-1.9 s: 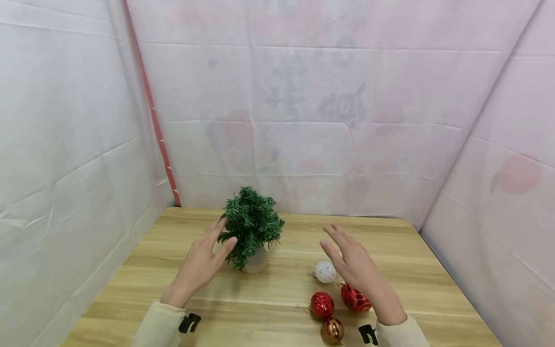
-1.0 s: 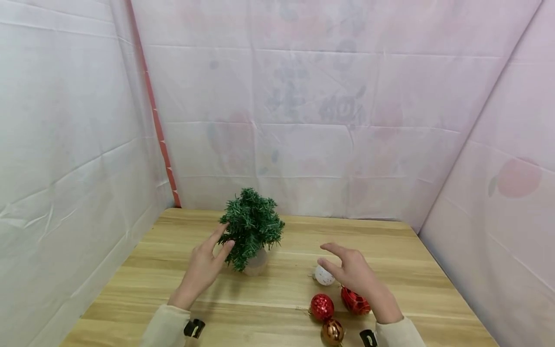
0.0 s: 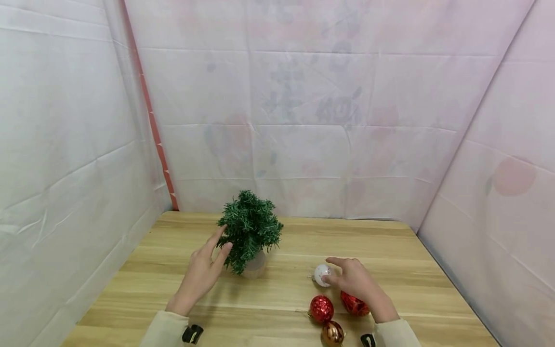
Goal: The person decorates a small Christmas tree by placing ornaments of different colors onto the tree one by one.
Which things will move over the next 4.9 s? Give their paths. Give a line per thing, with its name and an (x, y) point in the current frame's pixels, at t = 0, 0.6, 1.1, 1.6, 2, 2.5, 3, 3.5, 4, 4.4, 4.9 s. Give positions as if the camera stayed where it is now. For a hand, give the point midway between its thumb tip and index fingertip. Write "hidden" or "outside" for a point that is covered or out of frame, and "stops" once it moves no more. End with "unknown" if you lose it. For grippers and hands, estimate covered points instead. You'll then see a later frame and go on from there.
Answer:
white speckled ball ornament: (323, 276) (323, 276) (323, 276) (323, 275) (322, 274) (318, 267) (312, 257) (305, 252) (299, 250) (296, 248) (294, 247)
left hand: (230, 237) (232, 237) (232, 237) (232, 236) (232, 236) (231, 236) (231, 235) (230, 236) (230, 236) (233, 236) (251, 244)
right hand: (330, 272) (331, 275) (330, 277) (329, 277) (330, 275) (325, 269) (320, 260) (314, 254) (308, 253) (305, 253) (303, 251)

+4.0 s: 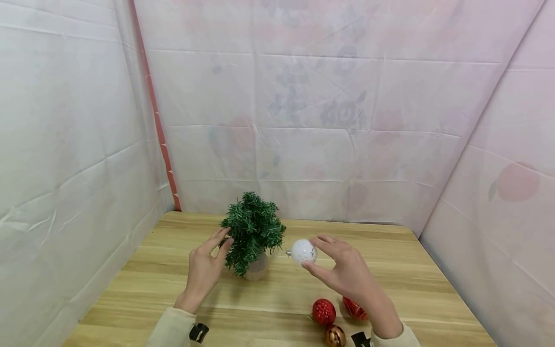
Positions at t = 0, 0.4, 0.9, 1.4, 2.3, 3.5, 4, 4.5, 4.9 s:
white speckled ball ornament: (304, 253) (300, 251) (298, 249) (297, 248) (296, 250) (296, 257) (281, 261) (289, 266) (292, 266)
left hand: (234, 238) (237, 238) (255, 245) (275, 252) (282, 253) (288, 244) (293, 246) (298, 251) (297, 251)
right hand: (312, 256) (309, 255) (307, 253) (306, 253) (304, 254) (306, 263) (306, 262) (304, 256) (296, 256)

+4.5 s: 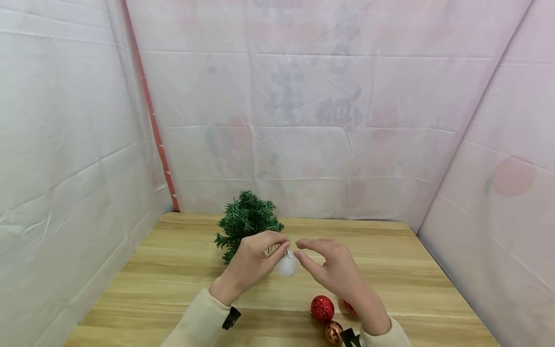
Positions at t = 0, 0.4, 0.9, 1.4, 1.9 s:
white speckled ball ornament: (286, 263) (289, 264) (283, 263) (283, 259) (277, 247)
left hand: (294, 248) (294, 248) (290, 247) (286, 244) (278, 232)
right hand: (301, 254) (293, 254) (288, 248) (286, 244) (280, 231)

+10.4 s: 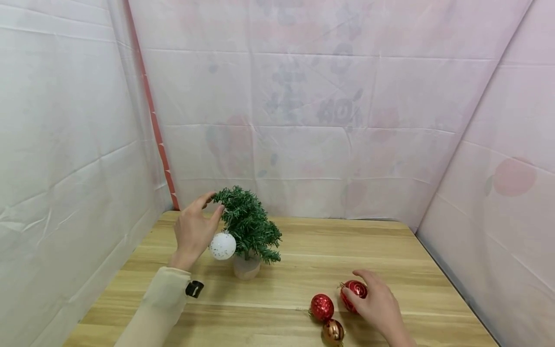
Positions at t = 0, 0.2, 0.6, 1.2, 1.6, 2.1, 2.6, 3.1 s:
large red ball ornament with gold swirls: (354, 296) (354, 295) (352, 295) (344, 280) (334, 272) (327, 265) (318, 257) (305, 251)
left hand: (223, 201) (222, 201) (222, 202) (221, 201) (222, 202) (235, 208) (254, 219) (276, 236)
right hand: (356, 284) (355, 286) (353, 288) (346, 269) (337, 261) (329, 256) (320, 247) (307, 242)

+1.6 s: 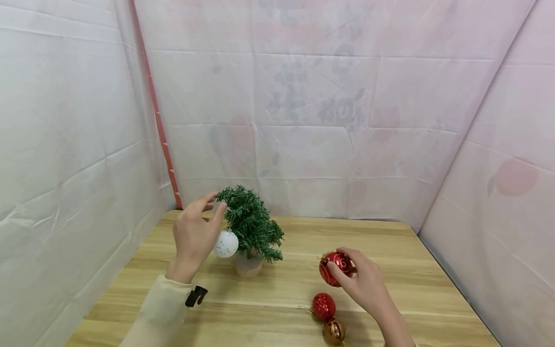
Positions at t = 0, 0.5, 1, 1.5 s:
large red ball ornament with gold swirls: (336, 269) (329, 262) (319, 254) (307, 248)
left hand: (225, 200) (238, 207) (256, 217) (278, 235)
right hand: (338, 260) (331, 255) (322, 246) (309, 240)

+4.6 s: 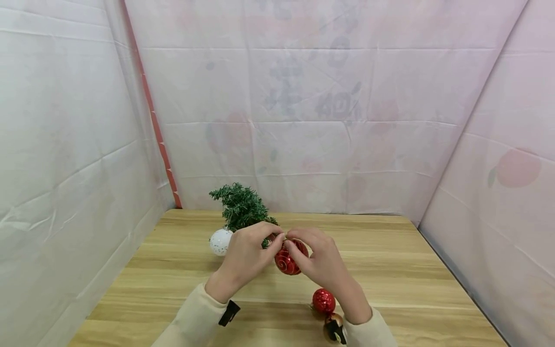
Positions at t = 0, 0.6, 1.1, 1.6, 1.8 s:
large red ball ornament with gold swirls: (290, 256) (286, 259) (278, 251) (277, 246) (277, 241)
left hand: (289, 238) (288, 239) (278, 234) (271, 225) (269, 220)
right hand: (291, 244) (286, 246) (283, 236) (277, 224) (274, 220)

